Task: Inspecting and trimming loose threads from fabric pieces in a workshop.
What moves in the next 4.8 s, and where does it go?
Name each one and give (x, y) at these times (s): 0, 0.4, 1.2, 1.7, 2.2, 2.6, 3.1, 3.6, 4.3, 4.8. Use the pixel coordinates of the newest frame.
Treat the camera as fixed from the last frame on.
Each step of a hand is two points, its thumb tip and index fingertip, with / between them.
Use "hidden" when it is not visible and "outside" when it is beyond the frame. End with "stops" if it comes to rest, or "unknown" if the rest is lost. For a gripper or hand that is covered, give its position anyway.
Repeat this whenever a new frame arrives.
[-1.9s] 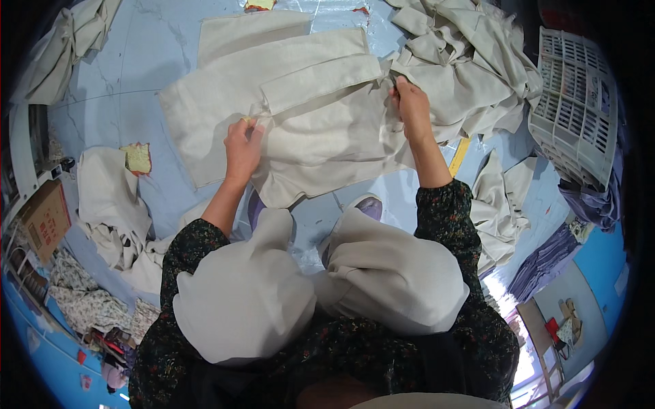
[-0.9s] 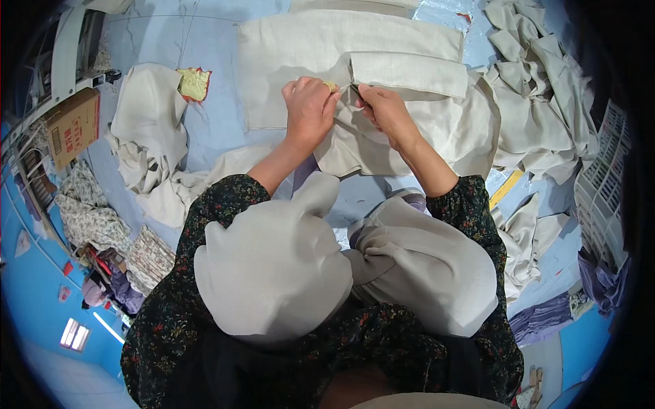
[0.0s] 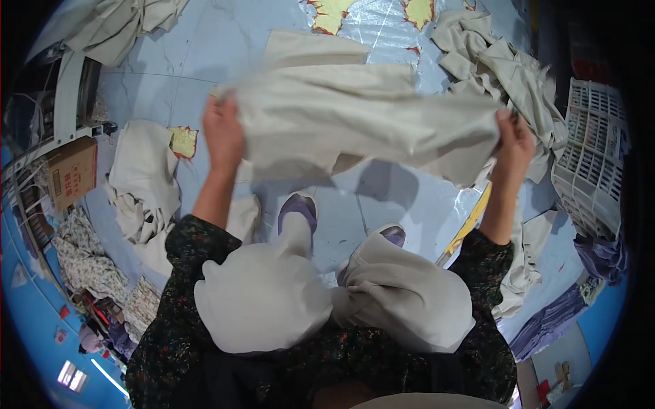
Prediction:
black thread snips: (514, 119) (460, 130) (545, 104) (432, 220) (436, 117) (420, 117) (439, 94) (489, 120) (535, 125) (426, 162)
beige fabric piece: (363, 125) (313, 114) (345, 124) stops
beige fabric piece: hidden hidden (518, 81) (418, 139) (386, 144) (394, 147) (403, 139) (400, 134) (351, 65) (332, 133)
left hand: (230, 97)/(234, 93) (183, 99)/(188, 101) (318, 159)/(323, 137) (383, 86)/(393, 104) (354, 131)/(360, 125) (358, 147)/(369, 137) (353, 146)/(363, 135) (354, 206)/(365, 198) (162, 119)/(164, 122) (242, 125)/(221, 112)
right hand: (500, 115)/(498, 116) (447, 126)/(444, 126) (542, 98)/(548, 98) (437, 213)/(438, 199) (438, 103)/(419, 106) (420, 102)/(428, 125) (440, 81)/(432, 99) (476, 121)/(477, 120) (512, 133)/(507, 120) (413, 162)/(417, 166)

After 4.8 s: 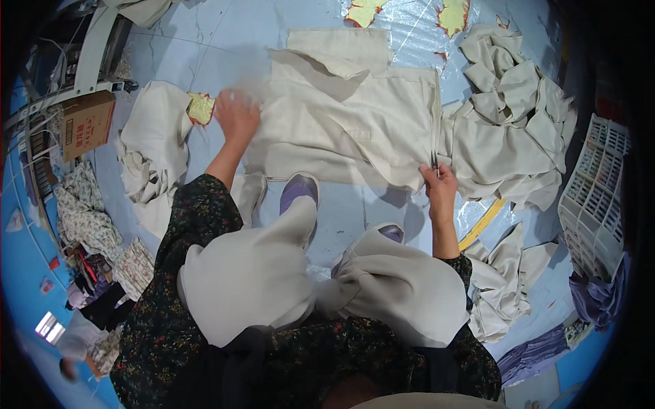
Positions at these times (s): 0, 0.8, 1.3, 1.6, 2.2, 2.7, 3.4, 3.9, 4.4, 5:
black thread snips: (436, 167) (517, 136) (430, 169) (428, 185) (419, 232) (438, 162) (481, 141) (433, 215) (427, 206) (414, 196)
beige fabric piece: (348, 123) (353, 65) (362, 111) (321, 116) stops
beige fabric piece: hidden hidden (541, 122) (549, 128) (438, 160) (390, 155) (409, 151) (387, 152) stops
left hand: (261, 100)/(242, 85) (188, 88)/(183, 79) (251, 158)/(257, 154) (261, 134)/(269, 128) (419, 120)/(419, 130) (362, 140)/(349, 121) (388, 175)/(394, 148) (352, 103)/(349, 94) (357, 125)/(362, 115) (364, 77)/(370, 56)
right hand: (424, 164)/(427, 169) (493, 132)/(494, 128) (433, 168)/(440, 171) (529, 134)/(533, 125) (414, 233)/(413, 220) (448, 152)/(430, 155) (491, 139)/(473, 138) (436, 209)/(431, 217) (432, 203)/(422, 213) (418, 196)/(412, 209)

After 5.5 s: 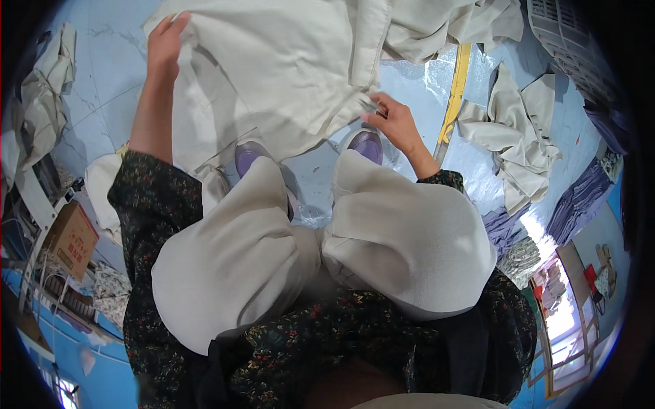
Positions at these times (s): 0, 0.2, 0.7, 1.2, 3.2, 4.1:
black thread snips: (372, 106) (404, 106) (419, 107) (435, 108) hidden (320, 87)
beige fabric piece: (287, 61) (285, 68) (288, 65) (295, 55) hidden (332, 39)
left hand: (187, 17)/(187, 15) (159, 52)/(163, 50) (192, 64)/(186, 56) (203, 54)/(201, 50) unknown
right hand: (369, 114)/(373, 107) (393, 109)/(391, 97) (407, 90)/(412, 96) (417, 103)/(417, 105) unknown

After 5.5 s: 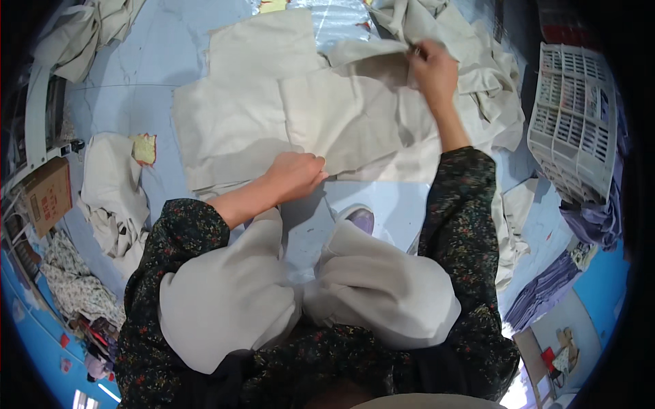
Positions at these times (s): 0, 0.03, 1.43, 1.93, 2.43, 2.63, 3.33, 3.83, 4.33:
black thread snips: (419, 53) (423, 47) (393, 125) (397, 14) (378, 15) (394, 33) (448, 118) (369, 69) (342, 69)
beige fabric piece: (368, 118) (367, 119) (275, 112) (280, 99) stops
beige fabric piece: hidden hidden (432, 31) (437, 20) (431, 18) (424, 16) (385, 94) (375, 93) (373, 95)
left hand: (320, 178)/(313, 177) (324, 182)/(316, 181) (189, 151)/(187, 137) (228, 108)/(230, 97) (317, 124)/(324, 123) (303, 122)/(311, 124) (301, 101)/(311, 117) (315, 131)/(314, 122) (314, 142)/(316, 135)
right hand: (400, 55)/(409, 45) (408, 50)/(413, 43) (381, 122)/(386, 119) (388, 6)/(394, 11) (383, 6)/(398, 17) outside (442, 116)/(438, 118) (365, 56)/(358, 71) (344, 63)/(347, 81)

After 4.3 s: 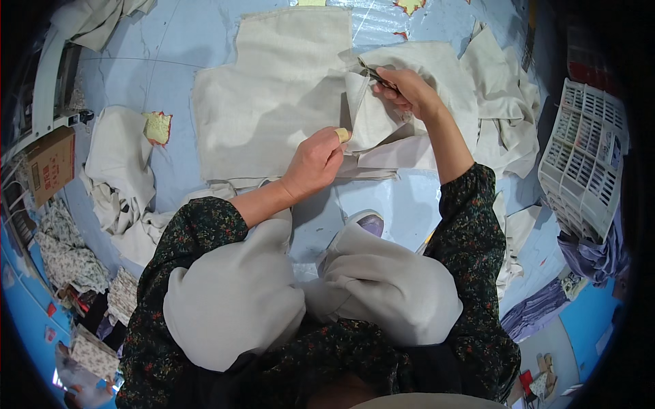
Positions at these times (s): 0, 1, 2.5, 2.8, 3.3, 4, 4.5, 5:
black thread snips: (376, 76) (384, 137) (565, 57) (486, 166) (445, 155) (456, 164) (465, 170) (401, 167)
beige fabric piece: (404, 107) (397, 114) outside (325, 72) (245, 97) stops
beige fabric piece: (501, 87) (501, 87) (501, 87) (501, 87) (501, 87) (553, 91) (375, 115) (369, 115)
left hand: (341, 147)/(344, 139) (346, 112)/(340, 114) (123, 23)/outside (136, 131)/(143, 113) (221, 132)/(223, 118) (383, 85)/(388, 75) (334, 134)/(333, 134) (331, 150)/(334, 145)
right hand: (378, 70)/(379, 89) (379, 141)/(389, 139) (570, 49)/(561, 52) (467, 164)/(467, 167) (436, 152)/(439, 154) unknown

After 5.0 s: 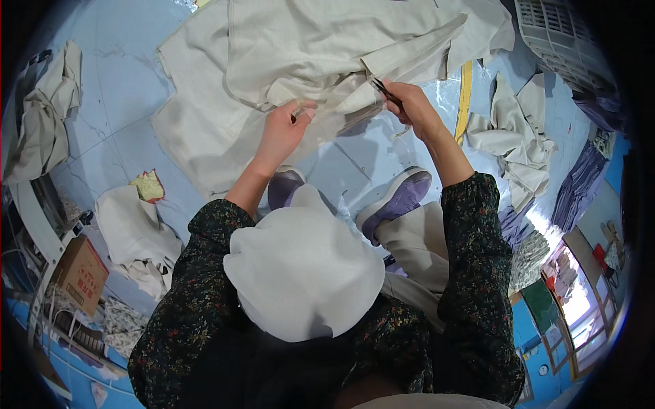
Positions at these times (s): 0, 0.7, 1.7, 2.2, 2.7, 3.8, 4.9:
black thread snips: (387, 93) (369, 66) (484, 14) (470, 39) (446, 79) hidden (354, 108)
beige fabric piece: (327, 61) (326, 70) (335, 56) outside (249, 94) (268, 63) (268, 63)
beige fabric piece: hidden hidden outside outside outside (546, 14) (381, 85)
left hand: (311, 113)/(312, 107) (312, 124)/(315, 115) (235, 49)/(233, 52) (102, 7)/outside (154, 200)/(164, 200) outside/(418, 26) (343, 118)/(335, 115)
right hand: (386, 79)/(386, 101) (363, 64)/(370, 84) (456, 1)/(462, 12) unknown

